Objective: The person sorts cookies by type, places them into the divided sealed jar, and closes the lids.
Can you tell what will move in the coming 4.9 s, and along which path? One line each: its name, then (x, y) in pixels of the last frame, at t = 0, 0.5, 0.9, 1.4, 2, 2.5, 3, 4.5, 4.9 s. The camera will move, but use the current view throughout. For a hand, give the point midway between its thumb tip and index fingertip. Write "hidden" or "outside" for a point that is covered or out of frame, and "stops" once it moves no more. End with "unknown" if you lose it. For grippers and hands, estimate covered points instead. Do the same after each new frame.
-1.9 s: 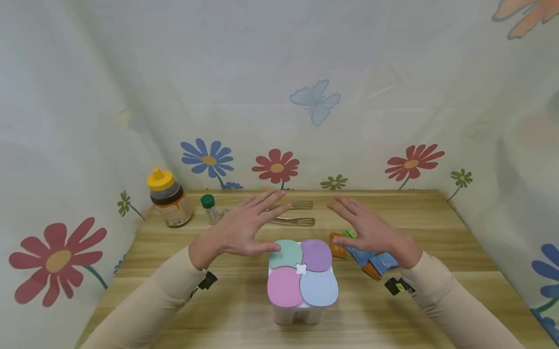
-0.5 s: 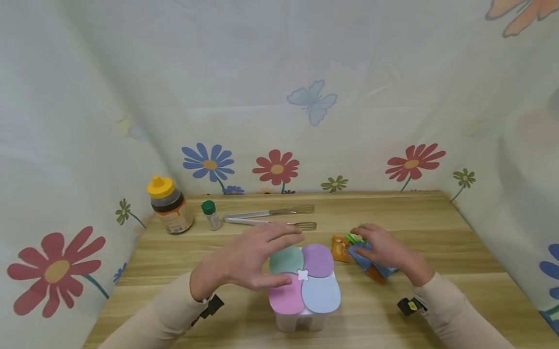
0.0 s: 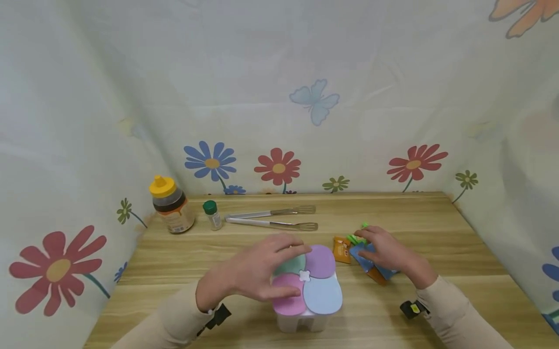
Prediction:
light blue jar lid: (322, 295) (322, 295) (322, 295) (322, 295) (323, 295) (324, 295) (325, 288) (322, 275) (319, 274)
left hand: (300, 270) (306, 286) (310, 293) (314, 297) (314, 301) (315, 303) (314, 296) (312, 279) (311, 277)

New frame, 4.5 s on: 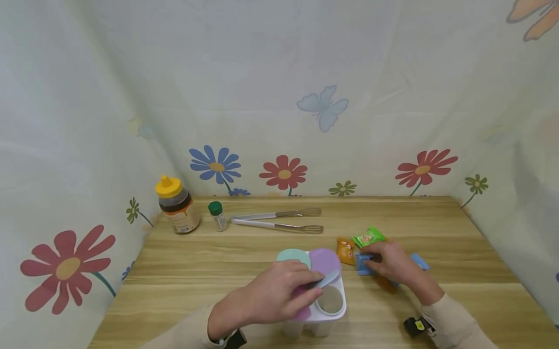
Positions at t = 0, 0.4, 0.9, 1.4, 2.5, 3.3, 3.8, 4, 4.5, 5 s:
light blue jar lid: (328, 279) (326, 277) (323, 274) (321, 274) stops
blue cookie packet: (365, 263) (365, 261) (364, 258) (361, 256) (357, 261) (352, 272) (345, 279) (343, 281) (339, 286) (336, 289)
left hand: (317, 283) (317, 281) (316, 279) (315, 277) (314, 276) stops
right hand: (355, 257) (354, 256) (354, 253) (353, 251) (352, 257) (347, 267) (342, 273) (341, 274) (337, 279) (334, 283)

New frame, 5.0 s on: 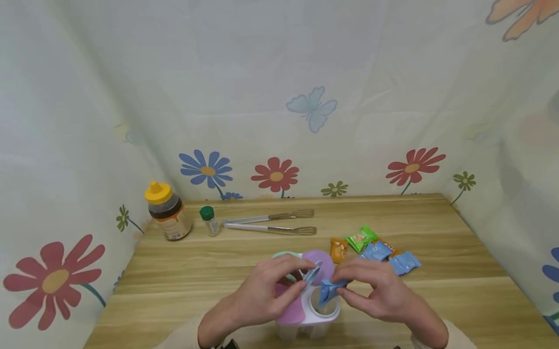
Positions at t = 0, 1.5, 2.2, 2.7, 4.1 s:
blue cookie packet: (329, 291) (320, 301) hidden hidden hidden
right hand: (327, 285) (319, 296) (325, 295) (331, 279) (345, 253)

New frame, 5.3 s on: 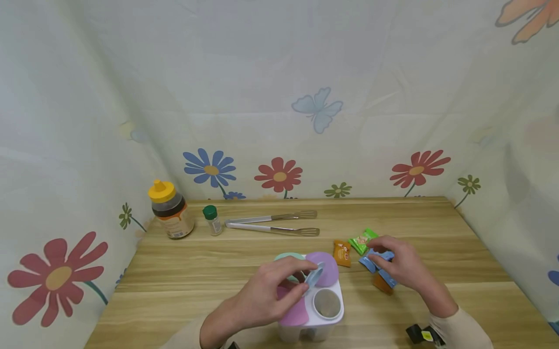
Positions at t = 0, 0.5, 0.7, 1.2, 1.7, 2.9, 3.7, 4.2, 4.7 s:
blue cookie packet: (378, 257) (380, 256) (378, 256) (379, 256) (377, 255) (368, 255) (366, 251) (361, 259) (358, 268)
right hand: (360, 251) (364, 250) (366, 248) (372, 246) (372, 248) (370, 256) (361, 246) (357, 253) (356, 260)

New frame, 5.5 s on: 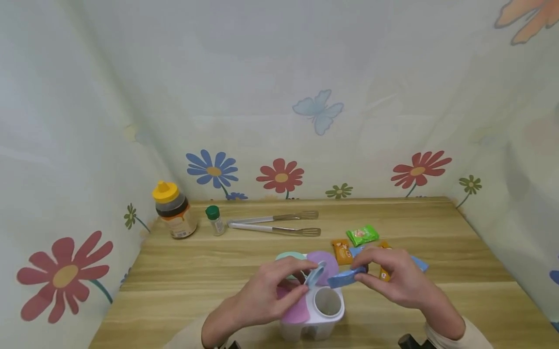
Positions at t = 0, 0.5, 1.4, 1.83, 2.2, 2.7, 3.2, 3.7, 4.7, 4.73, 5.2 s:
blue cookie packet: (344, 278) (339, 283) (328, 294) (325, 297) (322, 300) (323, 302) (325, 305) stops
right hand: (348, 272) (342, 276) (331, 289) (324, 295) (317, 300) (320, 298) (322, 303) (329, 291) (340, 261) (340, 260) (344, 254)

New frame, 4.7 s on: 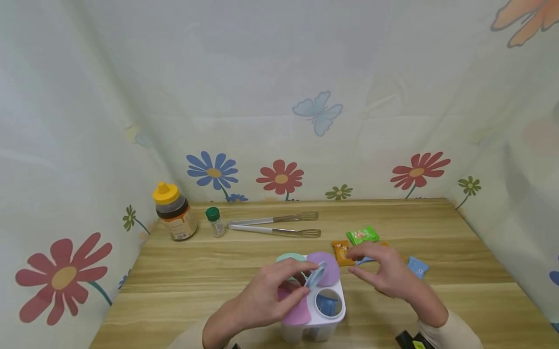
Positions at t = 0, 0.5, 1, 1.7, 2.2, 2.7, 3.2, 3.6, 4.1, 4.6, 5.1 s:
right hand: (341, 261) (344, 255) (348, 254) (355, 257) (355, 255) (349, 256) (353, 255) (354, 255) (356, 254) (360, 253) (360, 249)

